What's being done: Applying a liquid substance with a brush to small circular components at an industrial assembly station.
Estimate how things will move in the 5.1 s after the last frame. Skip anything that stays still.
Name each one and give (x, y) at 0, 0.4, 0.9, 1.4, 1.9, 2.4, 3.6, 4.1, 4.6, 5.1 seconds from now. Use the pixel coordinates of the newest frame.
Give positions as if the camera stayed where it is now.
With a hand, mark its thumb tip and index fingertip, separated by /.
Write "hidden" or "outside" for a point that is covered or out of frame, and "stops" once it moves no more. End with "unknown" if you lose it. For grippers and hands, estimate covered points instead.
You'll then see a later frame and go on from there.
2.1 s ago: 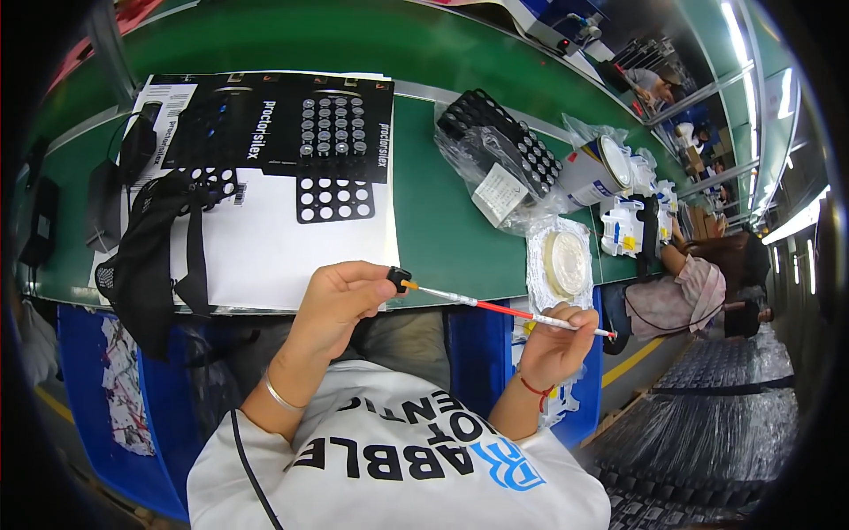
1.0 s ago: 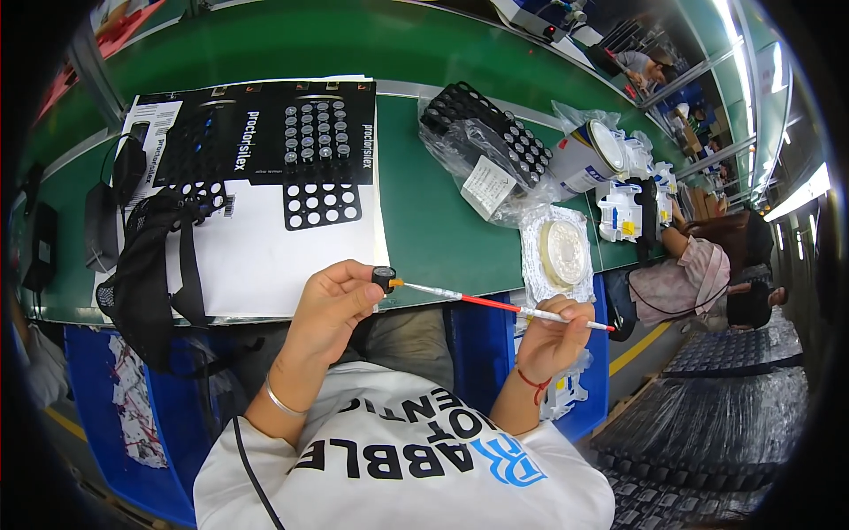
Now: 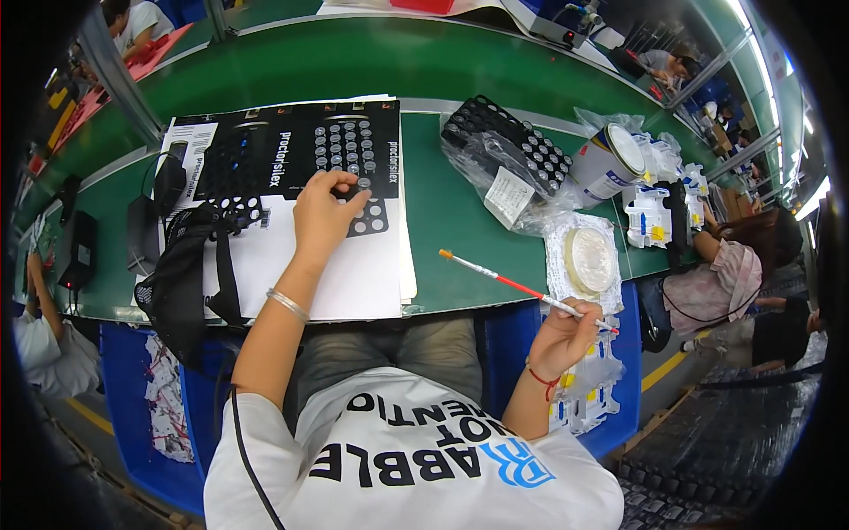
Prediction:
red and white paintbrush: (528, 291) (530, 293) (534, 294) (540, 297) (576, 307) (649, 338) (532, 325) (503, 319) stops
small round black knob: hidden hidden hidden hidden hidden (507, 143) (395, 276) (388, 282) (385, 277) (385, 274)
left hand: (362, 195)/(353, 185) (371, 191)/(360, 183) (368, 193)/(357, 184) (361, 192)/(351, 194) (498, 137)/(489, 133) (506, 152)/(503, 135) (388, 290)/(387, 270) (385, 296)/(383, 278) (376, 281)/(386, 284) (382, 277)/(378, 274)
right hand: (600, 316)/(583, 311) (596, 316)/(579, 313) (599, 320)/(584, 315) (603, 324)/(588, 319) (629, 343)/(616, 335) (666, 367)/(658, 358) (606, 347)/(592, 341) (592, 345)/(568, 334) stops

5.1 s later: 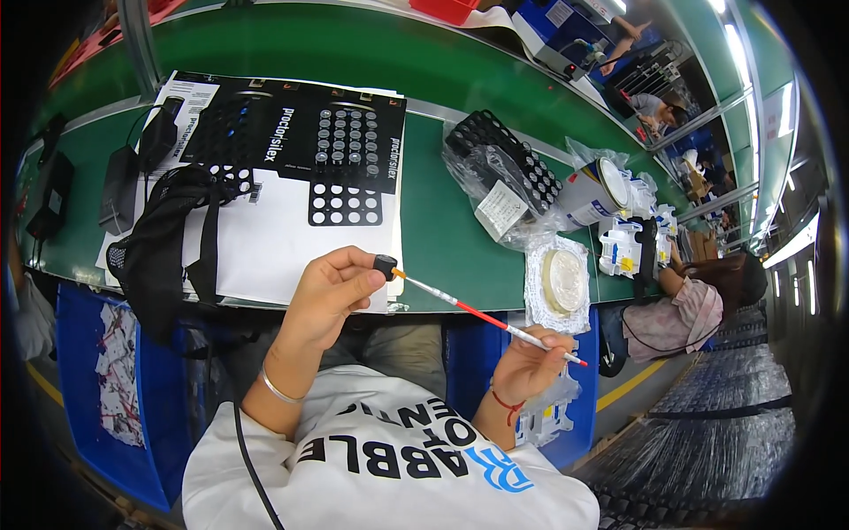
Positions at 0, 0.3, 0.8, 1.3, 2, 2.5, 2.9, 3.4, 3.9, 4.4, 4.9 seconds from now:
red and white paintbrush: (490, 319) (492, 315) (502, 308) (506, 310) (518, 311) (568, 326) (582, 341) (583, 346) (609, 357) (606, 347) (509, 323)
small round black knob: (385, 266) (383, 265) (347, 176) (351, 173) stops
small round black knob: hidden hidden hidden hidden hidden hidden (512, 142) (515, 145) (496, 205) (369, 286) (380, 277)
left hand: (379, 270)/(374, 266) (374, 273)/(384, 266) (347, 190)/(337, 178) (348, 182)/(337, 172) (346, 187)/(336, 177) (513, 155)/(510, 151) (507, 146)/(511, 133) (512, 151)/(511, 139) (491, 217)/(495, 192) (369, 299)/(366, 277) (383, 292)/(377, 272)
right hand: (571, 352)/(549, 340) (567, 348)/(547, 336) (565, 343)/(550, 332) (567, 345)/(552, 333) (576, 351)/(563, 338) (605, 371)/(594, 360) (613, 386)/(604, 374) (610, 390)/(603, 378) (621, 377)/(616, 371) (623, 363)/(615, 357) (583, 345)/(566, 342)

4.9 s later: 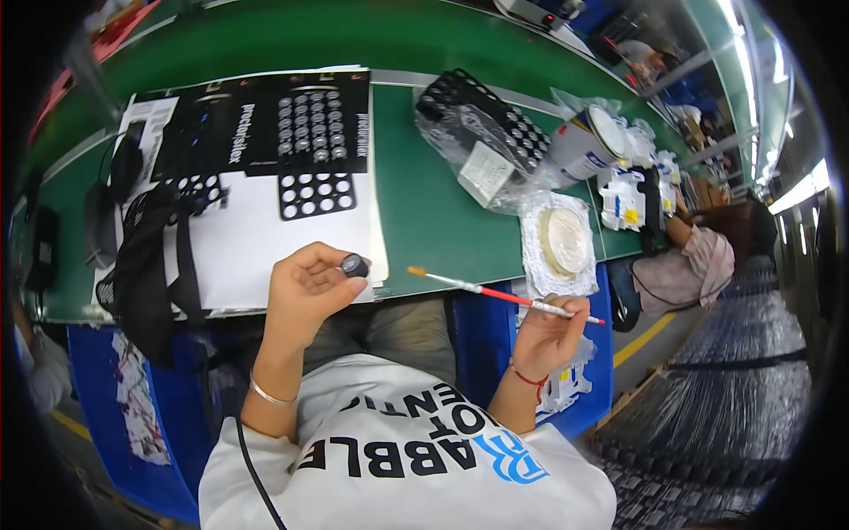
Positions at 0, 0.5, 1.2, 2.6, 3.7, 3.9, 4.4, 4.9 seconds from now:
red and white paintbrush: (504, 295) (480, 298) (490, 297) (597, 279) (617, 292) (561, 287) (498, 298) (502, 295)
small round black knob: (354, 266) (351, 283) (354, 285) (334, 249) (341, 264) (361, 272) (371, 289) (373, 288)
left hand: (360, 282)/(351, 262) (349, 297)/(347, 280) (351, 302)/(352, 281) (342, 266)/(321, 244) (334, 276)/(332, 259) (355, 284)/(357, 272) (366, 300)/(366, 288) (369, 301)/(373, 286)
right hand: (588, 313)/(569, 310) (579, 304)/(554, 304) (589, 302)/(562, 297) (631, 313)/(618, 301) (647, 320)/(636, 313) (635, 321)/(617, 314) (594, 297)/(573, 299) (595, 297)/(571, 294)

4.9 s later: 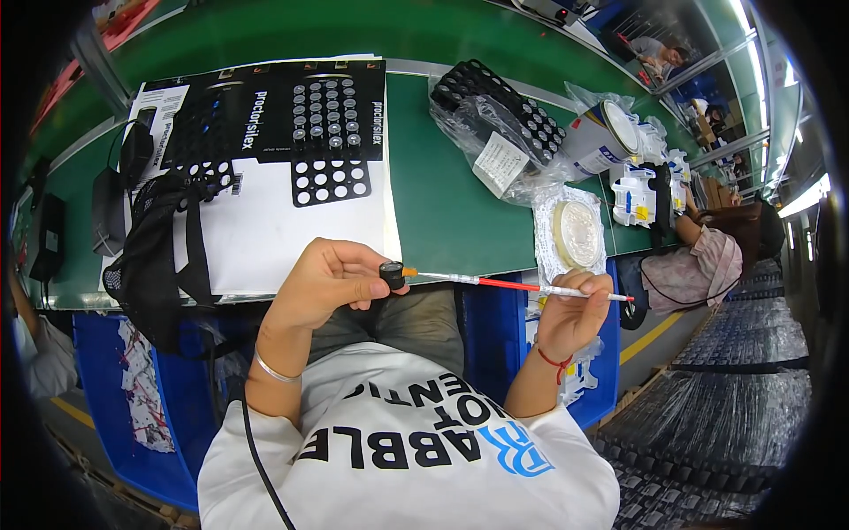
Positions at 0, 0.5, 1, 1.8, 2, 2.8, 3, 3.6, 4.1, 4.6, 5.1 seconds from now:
red and white paintbrush: (517, 286) (525, 268) (520, 263) (548, 265) (554, 270) (577, 285) (576, 281) (576, 283) (594, 299) (617, 303) (634, 304)
small round black knob: (391, 274) (297, 148) (313, 147) stops
small round black knob: hidden hidden hidden hidden hidden hidden hidden hidden hidden (517, 132) (478, 175)
left hand: (387, 287)/(390, 273) (309, 166)/(293, 151) (316, 159)/(299, 152) (320, 165)/(303, 155) (313, 152)/(297, 145) (304, 164)/(296, 151) (305, 169)/(300, 155) (402, 133)/(400, 121) (504, 115)/(505, 107) (514, 142)/(511, 125) (473, 186)/(478, 160)
right hand: (610, 292)/(586, 288) (605, 292)/(587, 288) (593, 289)/(580, 282) (609, 296)/(597, 289) (615, 301)/(603, 294) (623, 324)/(613, 313) (622, 318)/(611, 308) (625, 318)/(613, 310) (635, 337)/(625, 327) (648, 345)/(639, 333) (649, 318)/(640, 314)

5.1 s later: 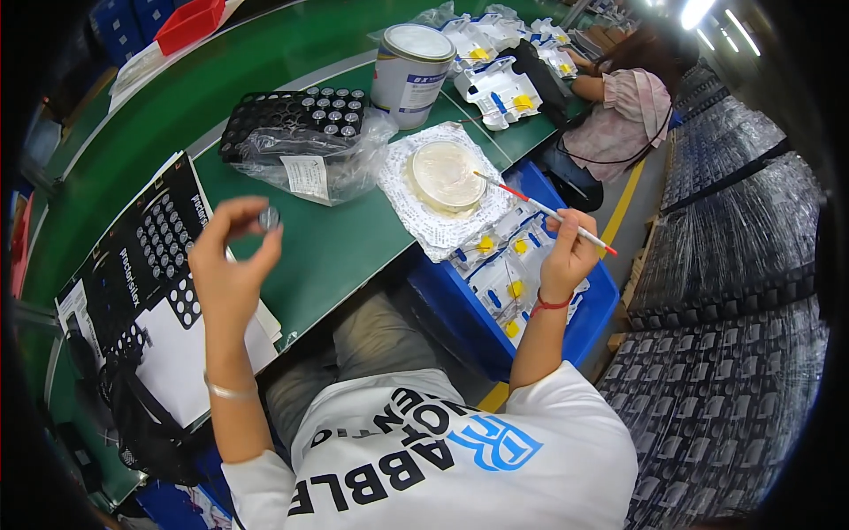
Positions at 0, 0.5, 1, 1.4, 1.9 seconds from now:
red and white paintbrush: (547, 211) (535, 200) (392, 298) (380, 301) (384, 307)
small round black knob: (268, 219) (250, 339) (267, 353) stops
left hand: (271, 232)/(258, 207) (263, 348)/(247, 331) (275, 373)/(261, 353) stops
right hand: (573, 216)/(562, 216) (596, 221)/(579, 217) (490, 243)/(467, 258) (476, 250)/(452, 262) (481, 252)/(457, 268)

